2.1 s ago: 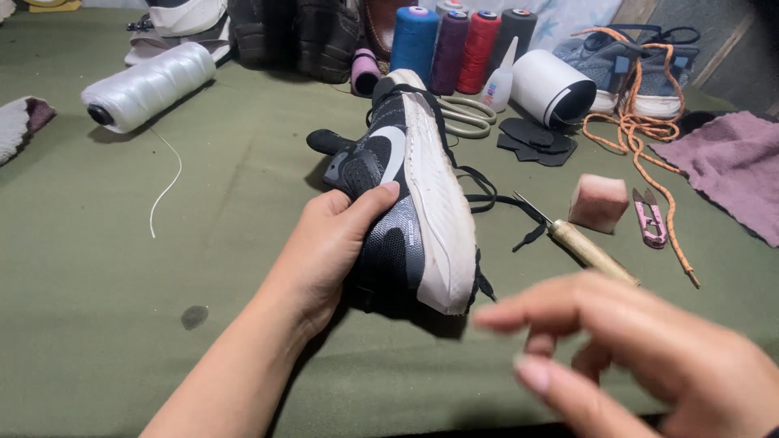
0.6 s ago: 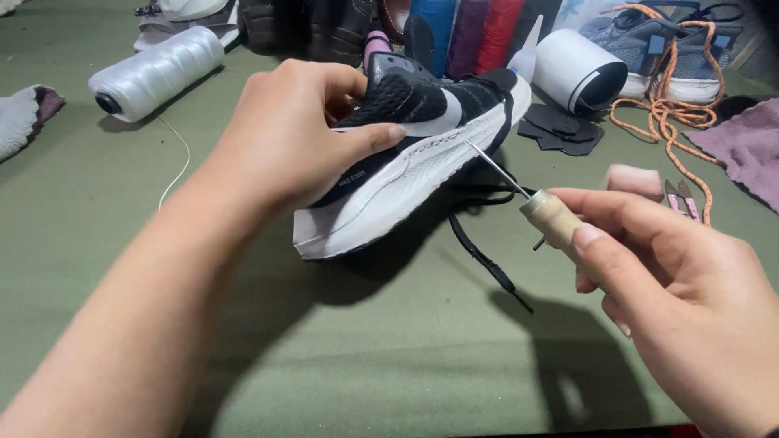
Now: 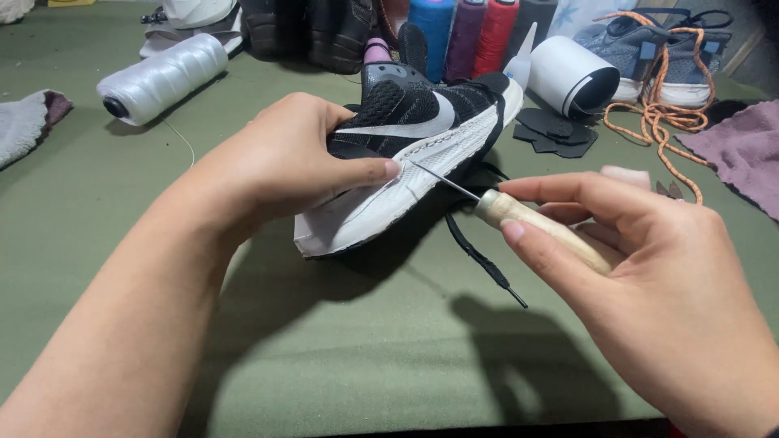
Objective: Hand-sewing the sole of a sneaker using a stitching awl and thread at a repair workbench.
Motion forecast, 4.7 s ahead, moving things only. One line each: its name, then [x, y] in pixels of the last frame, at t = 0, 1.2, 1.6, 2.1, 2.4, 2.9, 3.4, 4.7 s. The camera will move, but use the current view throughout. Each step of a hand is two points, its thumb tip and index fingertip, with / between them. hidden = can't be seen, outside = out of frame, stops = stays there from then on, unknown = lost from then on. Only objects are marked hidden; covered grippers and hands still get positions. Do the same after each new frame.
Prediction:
black sneaker with white sole: [408, 152] [421, 161] [424, 165] [424, 166] [427, 169] [435, 171] stops
wooden-handled stitching awl: [517, 219] [514, 220] [510, 224] [506, 229] [506, 237] [494, 245] [485, 245] [476, 254]
left hand: [395, 172]/[387, 172] [401, 188]/[387, 194] [402, 193]/[388, 200] [401, 198]/[387, 200] [406, 201]/[407, 196] [407, 202]/[412, 189] [404, 201]/[417, 176] [399, 192]/[402, 183]
right hand: [513, 229]/[503, 200] [503, 232]/[495, 200] [503, 238]/[481, 199] [492, 244]/[477, 205] [496, 245]/[495, 225] [483, 247]/[484, 236] [478, 252]/[481, 239] [471, 247]/[477, 235]

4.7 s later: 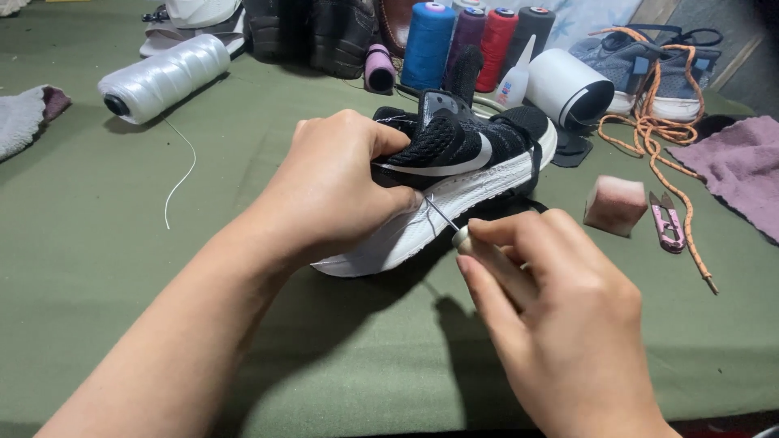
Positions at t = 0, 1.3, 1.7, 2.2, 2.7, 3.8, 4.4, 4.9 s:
black sneaker with white sole: [441, 174] [440, 175] [445, 176] [457, 187] [467, 180] [461, 149] [465, 149] [447, 210]
wooden-handled stitching awl: [483, 255] [483, 255] [479, 257] [493, 273] [474, 284] [483, 280] [487, 286] [493, 276]
length of white stitching thread: [431, 223] [431, 223] [431, 223] [431, 223] [431, 223] [431, 223] [431, 223] [415, 266]
left hand: [406, 194]/[409, 185] [402, 197]/[377, 195] [405, 199]/[375, 190] [410, 218]/[396, 226] [410, 229]/[405, 231] [440, 237]/[443, 241] [435, 237]/[449, 243] [477, 181]/[415, 207]
right hand: [477, 250]/[484, 238] [483, 243]/[475, 248] [475, 242]/[471, 252] [467, 274]/[450, 245] [469, 251]/[441, 246] [486, 254]/[468, 265] [488, 255]/[489, 278] [493, 241]/[476, 235]

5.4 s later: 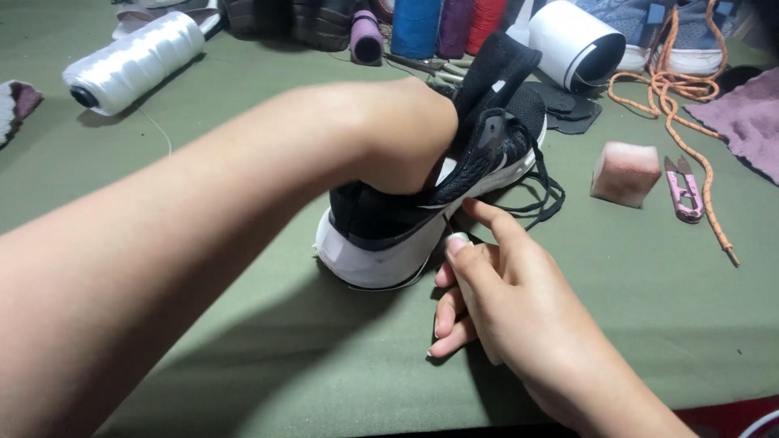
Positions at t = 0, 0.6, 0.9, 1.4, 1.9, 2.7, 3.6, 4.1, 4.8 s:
black sneaker with white sole: [444, 189] [447, 184] [444, 191] [436, 192] [451, 183] [451, 183] [463, 113] [464, 57] [470, 71]
wooden-handled stitching awl: [469, 270] [475, 278] [476, 279] [473, 279] [475, 282] [466, 263] [465, 246] [452, 178] [464, 192]
length of white stitching thread: [396, 286] [402, 286] [396, 287] [401, 286] [401, 284] [442, 207] [435, 198] [405, 190] [404, 184]
left hand: [415, 164]/[398, 170] [408, 171]/[395, 187] [416, 177]/[411, 189] [430, 151]/[418, 159] [409, 176]/[409, 167] [413, 242]/[381, 175] [395, 145]/[389, 192] [368, 55]/[375, 124] [372, 57]/[377, 105]
right hand: [453, 239]/[453, 203] [462, 238]/[447, 210] [470, 208]/[465, 192] [453, 221]/[497, 171] [446, 232]/[475, 187] [451, 203]/[445, 204] [452, 208]/[454, 196] [436, 141]/[435, 136] [445, 158]/[422, 114]

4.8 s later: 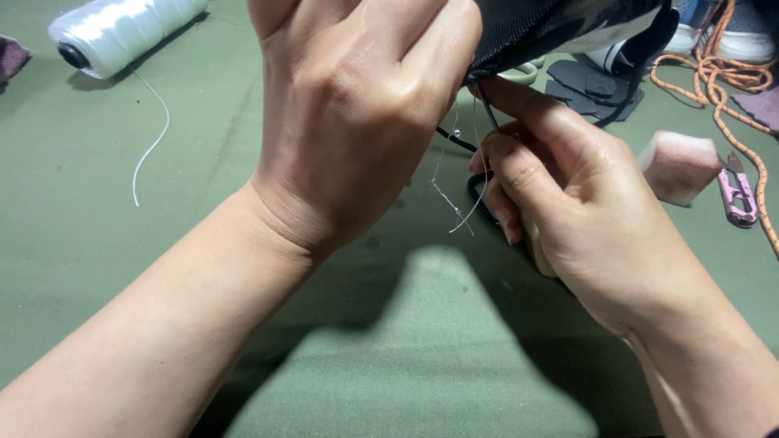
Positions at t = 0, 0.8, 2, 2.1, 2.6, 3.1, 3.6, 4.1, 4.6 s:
black sneaker with white sole: [536, 30] [492, 110] [482, 107] [480, 107] [484, 107] [486, 111] [487, 105] [483, 100] [484, 106]
wooden-handled stitching awl: [511, 183] [464, 215] [462, 209] [466, 210] [460, 207] [474, 215] [461, 200] [463, 193] [468, 201]
length of white stitching thread: [444, 170] [410, 172] [419, 157] [417, 158] [416, 154] [424, 154] [440, 154] [445, 151] [447, 170]
left hand: [417, 5]/[420, 69] [424, 127]/[411, 104] [417, 140]/[415, 103] [418, 140]/[415, 101] [422, 143]/[416, 100] [418, 141]/[418, 102] [427, 150]/[421, 115] [409, 141]/[401, 132] [422, 150]/[424, 127]
right hand: [493, 140]/[465, 85] [463, 192]/[441, 149] [465, 193]/[434, 157] [470, 193]/[438, 161] [465, 209]/[450, 166] [470, 200]/[437, 169] [464, 206]/[452, 159] [472, 203]/[454, 161] [471, 195]/[447, 160]

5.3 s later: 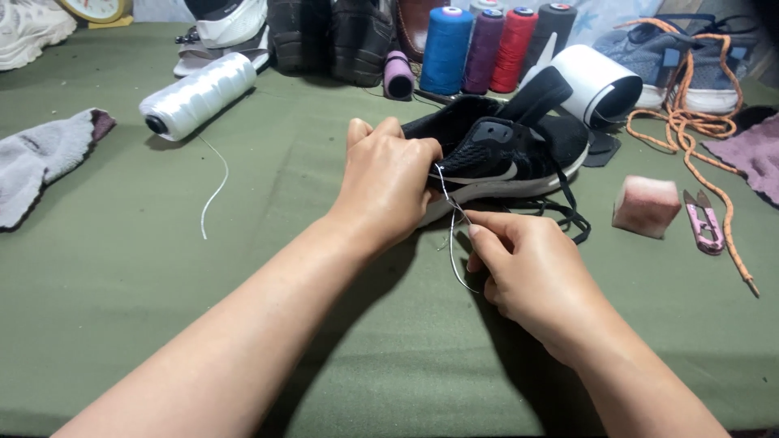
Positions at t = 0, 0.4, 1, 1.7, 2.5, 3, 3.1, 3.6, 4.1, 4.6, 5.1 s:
black sneaker with white sole: [487, 156] [494, 159] [490, 160] [486, 163] [450, 157] stops
wooden-handled stitching awl: [477, 241] [496, 259] [488, 234] [516, 248] [545, 204] [497, 193] [496, 193] [492, 192] [492, 192] [486, 192] [481, 195]
length of white stitching thread: [453, 219] [455, 216] [457, 214] [458, 214] [487, 176] [460, 164] [460, 164] [460, 164] [463, 163] stops
left hand: [428, 195]/[430, 175] [421, 193]/[424, 181] [435, 196]/[429, 182] [435, 195]/[415, 184] [442, 158]/[434, 152] [442, 165]/[430, 169] [441, 165]/[430, 167] [443, 164]/[427, 171] [444, 164]/[431, 170] stops
right hand: [478, 234]/[458, 219] [485, 223]/[457, 226] [483, 242]/[472, 212] [513, 213]/[487, 215] [551, 206]/[516, 150] [500, 192]/[463, 169] [500, 194]/[461, 169] [498, 202]/[460, 171] [499, 204]/[463, 169] [494, 203]/[456, 169] [483, 204]/[463, 156]

